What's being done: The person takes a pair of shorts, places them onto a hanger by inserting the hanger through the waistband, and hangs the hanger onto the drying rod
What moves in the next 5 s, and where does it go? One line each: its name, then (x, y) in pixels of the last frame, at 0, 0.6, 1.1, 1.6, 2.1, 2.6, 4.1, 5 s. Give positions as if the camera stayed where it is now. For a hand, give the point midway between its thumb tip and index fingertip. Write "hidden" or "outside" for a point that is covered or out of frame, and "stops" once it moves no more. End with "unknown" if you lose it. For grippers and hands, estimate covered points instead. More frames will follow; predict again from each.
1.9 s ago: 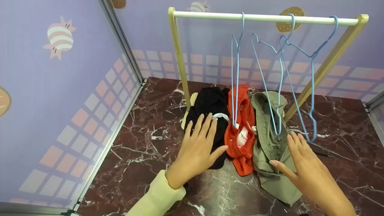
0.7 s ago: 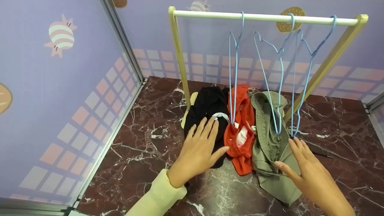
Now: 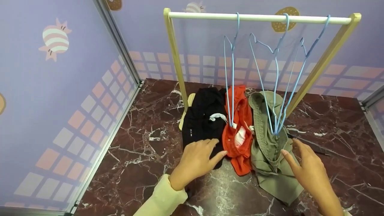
left hand: (220, 145) (226, 150) (230, 153) (232, 155) (236, 156) (244, 159) (255, 145) (246, 143)
right hand: (286, 141) (289, 141) (279, 142) (276, 145) (280, 145) (280, 145) (265, 154) (269, 161)

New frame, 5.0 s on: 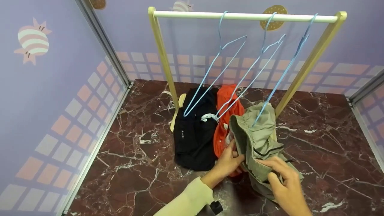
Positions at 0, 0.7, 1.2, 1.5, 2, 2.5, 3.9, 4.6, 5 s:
olive green shorts: (260, 150) (259, 160) (260, 166) (261, 168) (263, 171) (262, 171) (253, 166) (248, 167) (246, 167)
left hand: (238, 143) (230, 137) (231, 139) (234, 145) (229, 152) (221, 149) (217, 141) stops
right hand: (260, 162) (277, 176) (285, 179) (290, 179) (304, 174) (316, 165) (295, 149) (277, 151) (269, 149)

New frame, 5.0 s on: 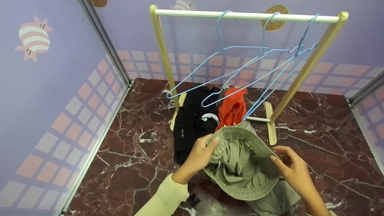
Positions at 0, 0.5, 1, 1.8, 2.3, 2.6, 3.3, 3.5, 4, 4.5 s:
right hand: (269, 149) (264, 149) (262, 138) (264, 111) (260, 102) (254, 98) (251, 95) (251, 95) (256, 95) (258, 95)

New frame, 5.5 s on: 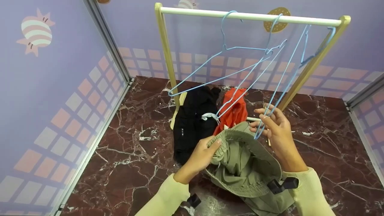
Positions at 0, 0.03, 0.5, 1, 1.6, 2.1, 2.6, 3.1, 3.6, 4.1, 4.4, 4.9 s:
olive green shorts: (246, 167) (246, 167) (246, 166) (245, 166) (245, 166) (244, 166) (243, 166) (243, 165) (242, 165) (240, 165) stops
blue wire hanger: (292, 75) (292, 75) (294, 79) (301, 81) (292, 90) (296, 103) (293, 114) (289, 120) (282, 123) (277, 126) (275, 129) (271, 130)
left hand: (221, 137) (221, 137) (220, 136) (221, 135) (220, 137) (221, 135) (221, 136) (219, 135) (217, 133) (216, 133) (214, 132) (211, 131)
right hand: (261, 107) (261, 107) (265, 114) (270, 118) (272, 126) (277, 137) (274, 145) (271, 148) (266, 151) (264, 154) (263, 156) (262, 160)

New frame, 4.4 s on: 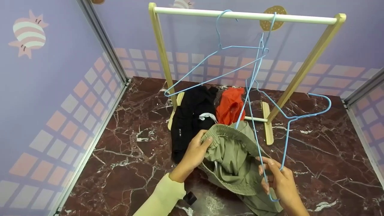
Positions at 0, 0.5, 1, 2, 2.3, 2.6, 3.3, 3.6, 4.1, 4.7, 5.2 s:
blue wire hanger: (272, 128) (268, 129) (262, 133) (261, 138) (259, 139) (259, 142) (256, 150) (253, 154) (252, 160) (251, 165) (248, 163)
left hand: (211, 132) (208, 131) (206, 130) (200, 127) (198, 127) (196, 126) (194, 126) (194, 125) (194, 125) (199, 126) (204, 129)
right hand: (260, 155) (259, 159) (257, 165) (261, 171) (262, 173) (263, 175) (266, 185) (268, 189) (278, 193) (285, 195) (284, 191)

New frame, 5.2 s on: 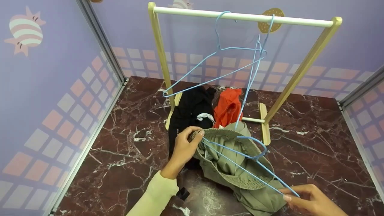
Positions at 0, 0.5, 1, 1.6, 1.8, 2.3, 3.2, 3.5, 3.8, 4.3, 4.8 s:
blue wire hanger: (245, 163) (242, 163) (243, 165) (242, 164) (242, 163) (240, 160) (234, 160) (234, 160) (234, 161) (232, 160) (231, 163)
left hand: (202, 129) (203, 131) (206, 131) (217, 137) (218, 138) (221, 142) (226, 147) (231, 150) (234, 155) (235, 157) (227, 152)
right hand: (280, 191) (280, 192) (287, 196) (287, 195) (289, 195) (285, 191) (272, 186) (271, 186) (270, 183) (271, 178) (278, 166)

